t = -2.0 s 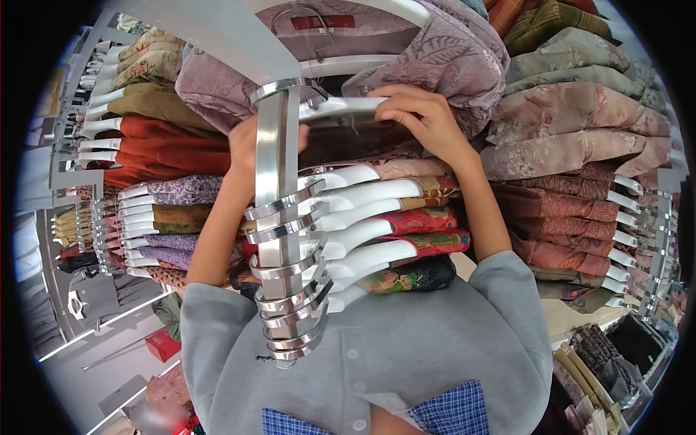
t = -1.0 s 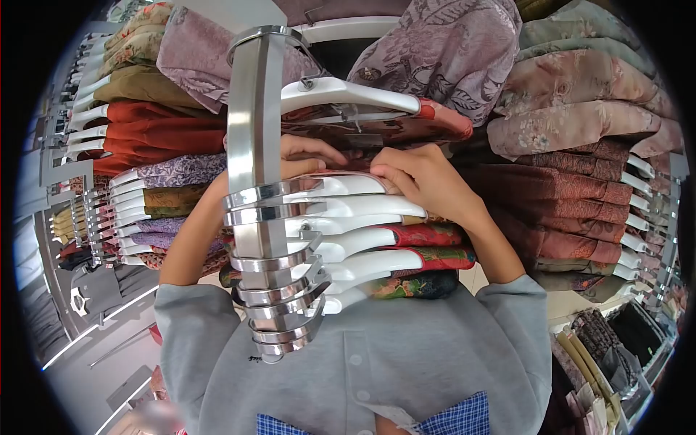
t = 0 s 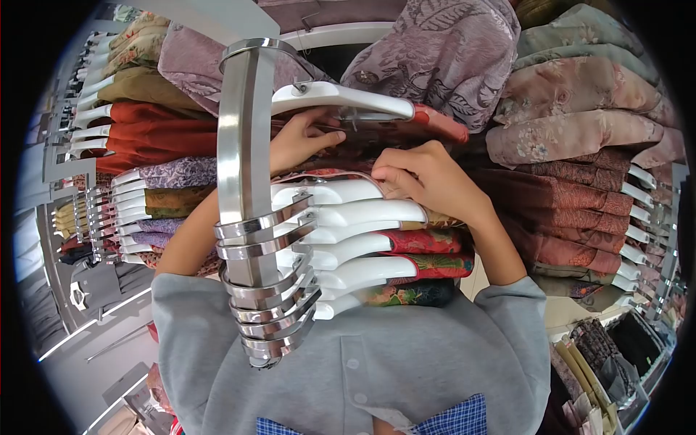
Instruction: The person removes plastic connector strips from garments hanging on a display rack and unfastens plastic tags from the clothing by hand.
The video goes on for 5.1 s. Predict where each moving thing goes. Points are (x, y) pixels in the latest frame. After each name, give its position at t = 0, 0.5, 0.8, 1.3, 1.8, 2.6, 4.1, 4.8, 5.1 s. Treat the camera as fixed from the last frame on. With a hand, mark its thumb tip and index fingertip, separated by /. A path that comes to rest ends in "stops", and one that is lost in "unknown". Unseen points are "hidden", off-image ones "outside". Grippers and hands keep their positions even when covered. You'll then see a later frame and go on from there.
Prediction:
clear plastic connector strip: (353, 120) (371, 122) (399, 133) (443, 138) (482, 150) (467, 174) (494, 177) (490, 171) (487, 164)
left hand: (341, 135)/(341, 114) (338, 122)/(378, 101) (333, 119)/(373, 104) (371, 153)/(391, 149) (363, 145)/(367, 164) (433, 169)/(429, 168) (398, 153)/(416, 149) (393, 146)/(404, 141) (371, 141)/(386, 136)
right hand: (382, 173)/(381, 172) (375, 159)/(380, 168) (451, 138)/(429, 161) (561, 158)/(532, 169) (620, 169)/(600, 156) (525, 129)/(505, 134) (632, 206)/(620, 186) stops

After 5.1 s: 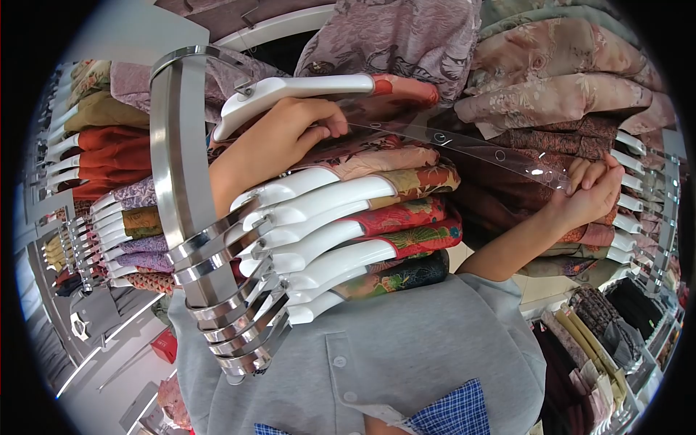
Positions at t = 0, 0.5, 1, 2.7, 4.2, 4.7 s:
left hand: (327, 133)/(342, 125) (315, 122)/(347, 112) (304, 117)/(313, 105) (298, 125)/(308, 106) (352, 135)/(365, 131) (352, 125)/(359, 125)
right hand: (622, 172)/(605, 151) (621, 169)/(605, 149) (619, 163)/(603, 144) (617, 160)/(599, 142) (615, 160)/(597, 141) (610, 152)/(591, 136)

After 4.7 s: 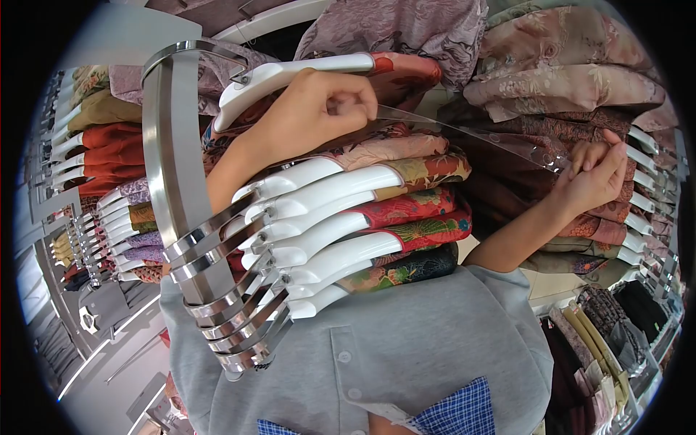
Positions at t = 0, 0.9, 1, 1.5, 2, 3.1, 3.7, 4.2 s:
clear plastic connector strip: (462, 129) (463, 133) (467, 138) (460, 103) (412, 121) (407, 124) stops
left hand: (353, 115)/(361, 115) (361, 127)/(388, 116) (362, 127)/(395, 118) (385, 110)/(399, 110) (386, 113)/(393, 113) (385, 126)/(388, 129) (370, 131)/(381, 129) (373, 127)/(389, 129)
right hand: (624, 148)/(604, 129) (623, 146)/(603, 128) (623, 147)/(604, 128) (548, 99)/(531, 104) (432, 104)/(430, 119) (418, 116)/(419, 130) (415, 115)/(416, 130) (423, 110)/(421, 127)

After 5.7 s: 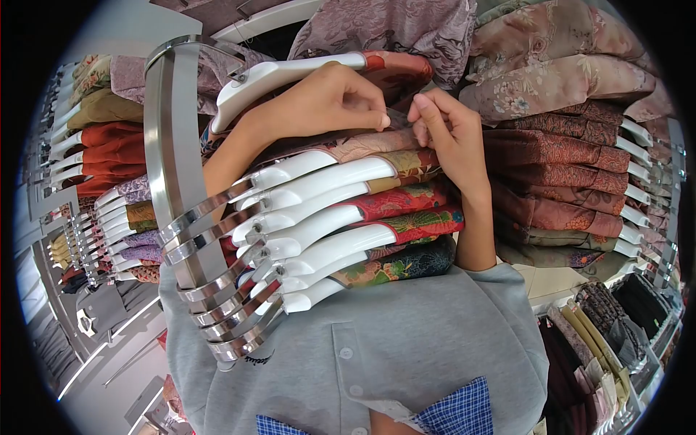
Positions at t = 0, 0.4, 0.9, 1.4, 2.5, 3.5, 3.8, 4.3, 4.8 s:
clear plastic connector strip: (400, 117) (401, 118) (400, 119) (401, 117) (399, 113) (397, 132) (406, 117) (418, 116) (417, 111)
left hand: (378, 124)/(372, 124) (378, 123)/(366, 127) (366, 121)/(372, 130) (377, 120)/(377, 128) (380, 101)/(363, 122) (385, 129)/(389, 129) (379, 112)/(375, 115) (385, 102)/(382, 108) (386, 97)/(371, 116)
right hand: (418, 101)/(417, 118) (419, 100)/(415, 117) (419, 100)/(415, 116) (421, 99)/(417, 116) (427, 99)/(421, 114) (412, 111)/(415, 121) (455, 95)/(443, 112) (461, 96)/(454, 116) (449, 86)/(444, 105)

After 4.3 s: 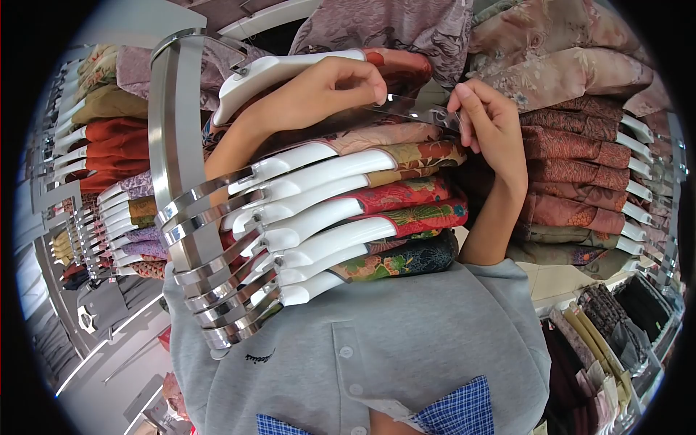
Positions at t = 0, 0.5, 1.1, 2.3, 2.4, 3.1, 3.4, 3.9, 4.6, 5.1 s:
clear plastic connector strip: (416, 110) (416, 105) (414, 98) (421, 104) (420, 106) (391, 128) (385, 136) (392, 137) (389, 122) (389, 124)
left hand: (384, 95)/(382, 102) (384, 90)/(370, 110) (378, 61)/(374, 96) (383, 100)/(385, 102) (381, 89)/(384, 102) (391, 98)/(396, 110) (391, 137)/(391, 131) (399, 137)/(400, 137) (389, 109)/(389, 117) (382, 126)/(399, 117)
right hand: (459, 90)/(452, 110) (448, 81)/(443, 100) (442, 77)/(437, 95) (458, 81)/(450, 99) (456, 82)/(448, 100) (425, 100)/(424, 109) (412, 101)/(411, 104) (412, 95)/(410, 96) (413, 90)/(412, 100) (408, 91)/(409, 99)

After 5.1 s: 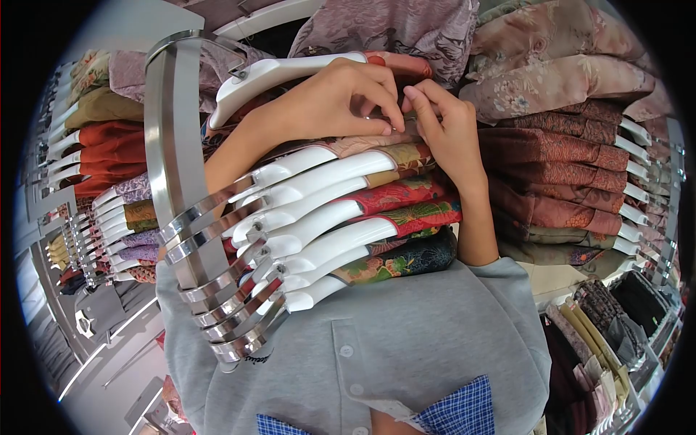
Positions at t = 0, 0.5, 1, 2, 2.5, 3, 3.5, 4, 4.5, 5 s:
clear plastic connector strip: (391, 128) (390, 130) (405, 97) (282, 128) hidden hidden hidden hidden hidden hidden
left hand: (385, 131)/(402, 122) (382, 127)/(380, 117) (308, 130)/(313, 119) (287, 143)/(295, 119) (284, 145)/(294, 113) (290, 138)/(299, 109) (289, 137)/(298, 112) (298, 147)/(304, 125) (288, 156)/(290, 143) (277, 129)/(274, 109)
right hand: (411, 95)/(412, 102) (412, 95)/(412, 105) (493, 84)/(475, 104) (267, 113)/(284, 122) (217, 170)/(206, 158) (235, 160)/(237, 150) (227, 159)/(225, 151) (249, 152)/(252, 144) (269, 138)/(269, 137) (278, 129)/(294, 127)

